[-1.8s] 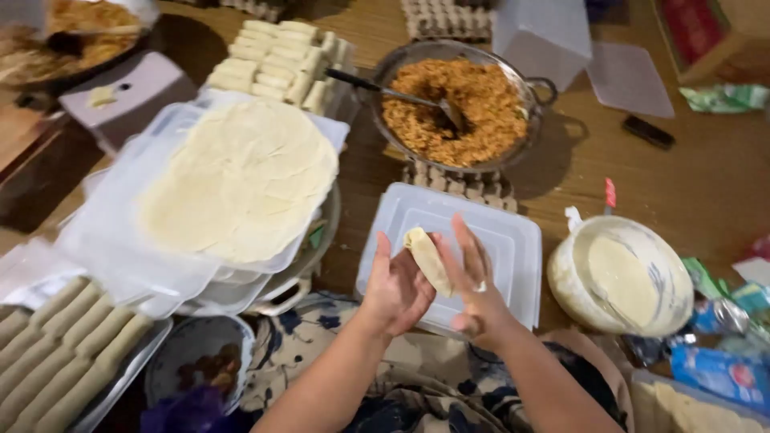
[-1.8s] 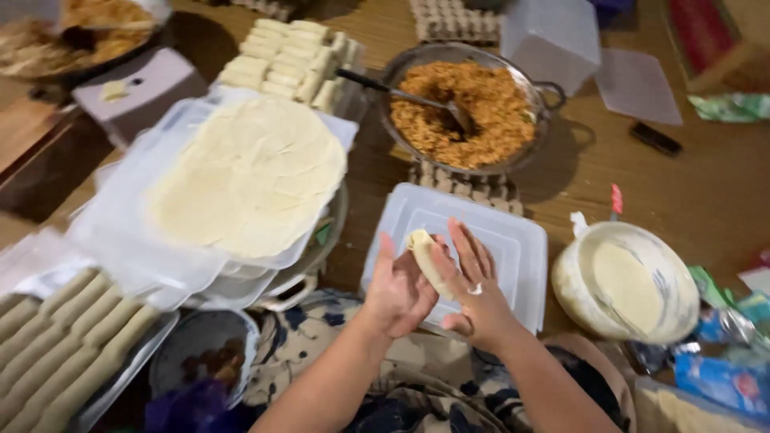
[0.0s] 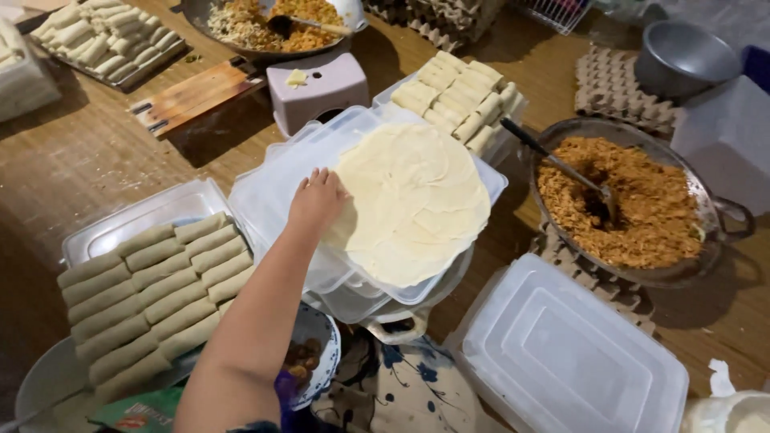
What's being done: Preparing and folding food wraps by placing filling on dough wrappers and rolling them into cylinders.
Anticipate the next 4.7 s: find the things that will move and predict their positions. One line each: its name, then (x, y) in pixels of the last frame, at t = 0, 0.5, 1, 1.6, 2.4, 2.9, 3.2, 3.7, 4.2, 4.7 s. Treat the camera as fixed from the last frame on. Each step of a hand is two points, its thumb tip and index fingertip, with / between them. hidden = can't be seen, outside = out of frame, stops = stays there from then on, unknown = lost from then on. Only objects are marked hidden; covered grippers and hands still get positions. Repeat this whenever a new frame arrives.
round dough wrapper: (359, 210) (360, 212) (448, 295) outside (568, 372) stops
portion of orange shredded filling: hidden hidden hidden hidden hidden hidden hidden (607, 241) (624, 247) (556, 372)
left hand: (346, 196)/(333, 177) (324, 197)/(326, 189) (475, 330)/(499, 319) outside (535, 397)/(532, 392) (579, 334)/(591, 317) (587, 316)/(592, 309) (584, 315)/(591, 309) (558, 312)/(570, 301) (531, 333)/(538, 324)

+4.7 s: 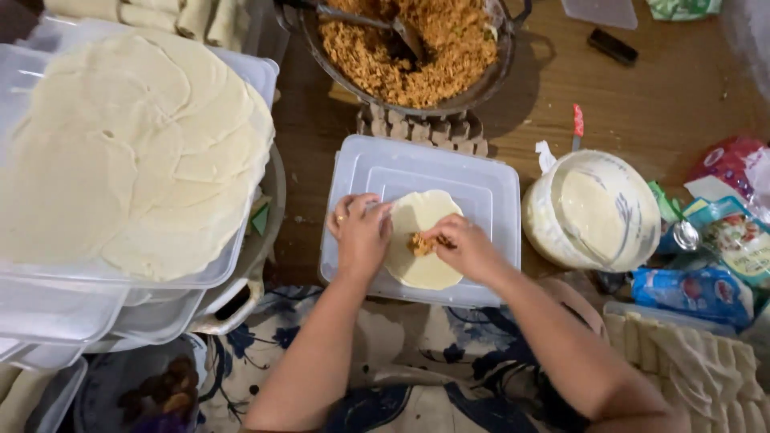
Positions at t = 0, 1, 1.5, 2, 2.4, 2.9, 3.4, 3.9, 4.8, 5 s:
left hand: (386, 222)/(388, 210) (432, 244)/(428, 241) (424, 243)/(422, 245) (432, 241)/(430, 240) (432, 244)/(427, 238) (412, 233)/(411, 222) (430, 254)/(419, 240) (414, 252)/(414, 239) (409, 239)/(413, 219) (389, 217)/(392, 198)
right hand: (433, 250)/(427, 239) (444, 241)/(443, 236) (441, 244)/(440, 237) (442, 246)/(448, 236) (456, 219)/(459, 209) (455, 134)/(455, 135) (436, 263)/(432, 234) (443, 268)/(436, 239) (453, 244)/(444, 240) (481, 201)/(468, 191)

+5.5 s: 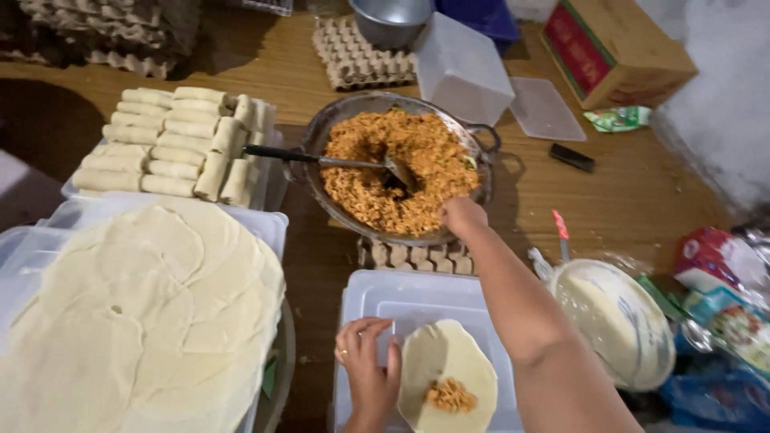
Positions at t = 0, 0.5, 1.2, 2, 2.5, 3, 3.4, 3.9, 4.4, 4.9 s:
small metal spoon: hidden hidden hidden (630, 372) (603, 354) (590, 332) (591, 350) (537, 360) (590, 332) (596, 351)
pinch of orange shredded filling: (444, 214) (443, 208) (470, 390) hidden hidden hidden hidden hidden hidden hidden
left hand: (391, 342)/(391, 323) (393, 336)/(396, 325) (437, 396)/(440, 372) (450, 403)/(450, 382) (428, 369)/(426, 364) (405, 348)/(405, 339) (398, 344)/(398, 340) (389, 347)/(383, 343) (414, 387)/(423, 375) (424, 393)/(418, 391)
right hand: (452, 222)/(451, 213) (436, 211)/(434, 215) (476, 394)/(471, 386) (472, 408)/(469, 403) (598, 337)/(621, 340) (595, 328)/(586, 324) (597, 353)/(599, 359) (572, 392)/(564, 376) (620, 365)/(614, 353) (601, 361)/(609, 352)

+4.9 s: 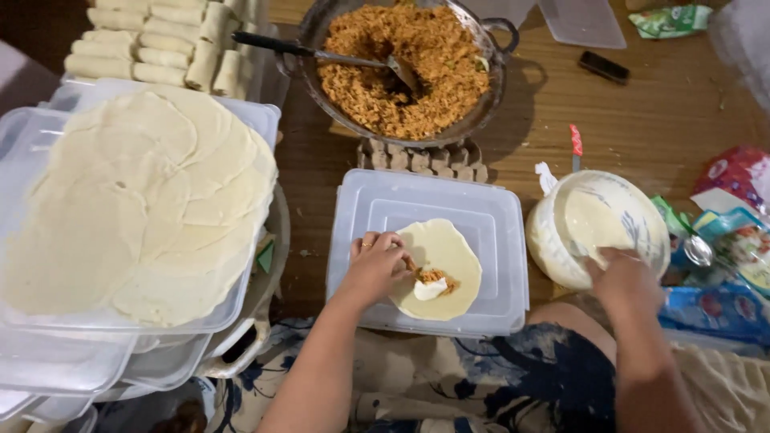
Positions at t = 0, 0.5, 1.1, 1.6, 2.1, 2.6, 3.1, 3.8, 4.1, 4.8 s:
round dough wrapper: (434, 269) (434, 269) (434, 269) (434, 269) (429, 268) (429, 251) (431, 255) (439, 256) (447, 255) (433, 257)
left hand: (409, 274)/(404, 273) (412, 265)/(414, 262) (407, 337)/(400, 319) (417, 328)/(412, 316) (424, 338)/(423, 323) (414, 271)/(412, 267) (403, 280)/(404, 270) (416, 314)/(422, 298) (432, 317)/(447, 298) (413, 276)/(409, 263)
right hand: (586, 256)/(598, 250) (419, 260)/(414, 258) (426, 119)/(427, 117) (492, 274)/(474, 262) (457, 320)/(461, 317) (433, 292)/(431, 282) (426, 297)/(424, 274) (446, 310)/(430, 271) (479, 303)/(478, 289) (450, 291)/(445, 287)

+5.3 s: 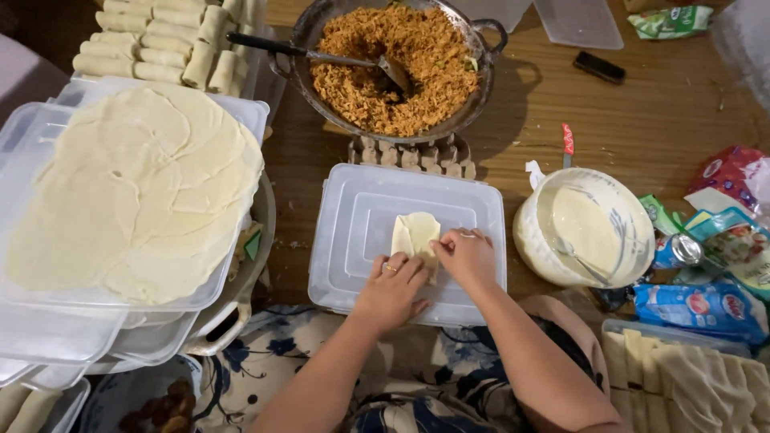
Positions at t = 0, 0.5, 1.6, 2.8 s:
round dough wrapper: (417, 244) (420, 241) (422, 231) (438, 214)
left hand: (426, 304)/(426, 274) (424, 296)/(422, 266) (398, 244)/(399, 235) (421, 227)/(426, 202)
right hand: (432, 246)/(444, 247) (435, 254)/(435, 251) (439, 251)/(438, 242) (446, 228)/(438, 210)

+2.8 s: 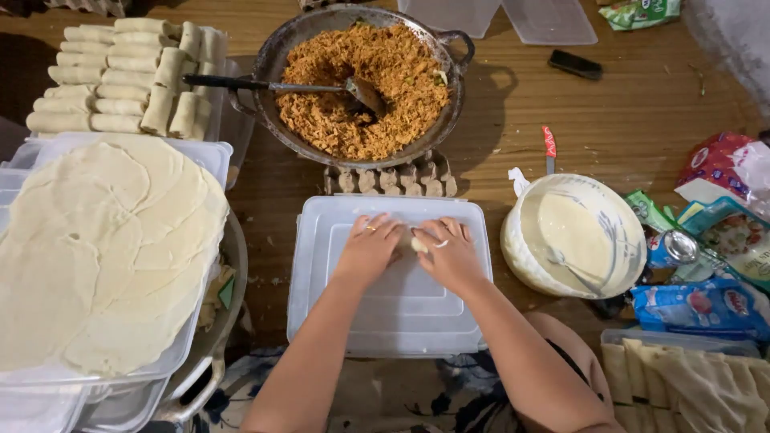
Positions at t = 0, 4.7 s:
round dough wrapper: (34, 307) (54, 313)
left hand: (398, 256)/(401, 230) outside

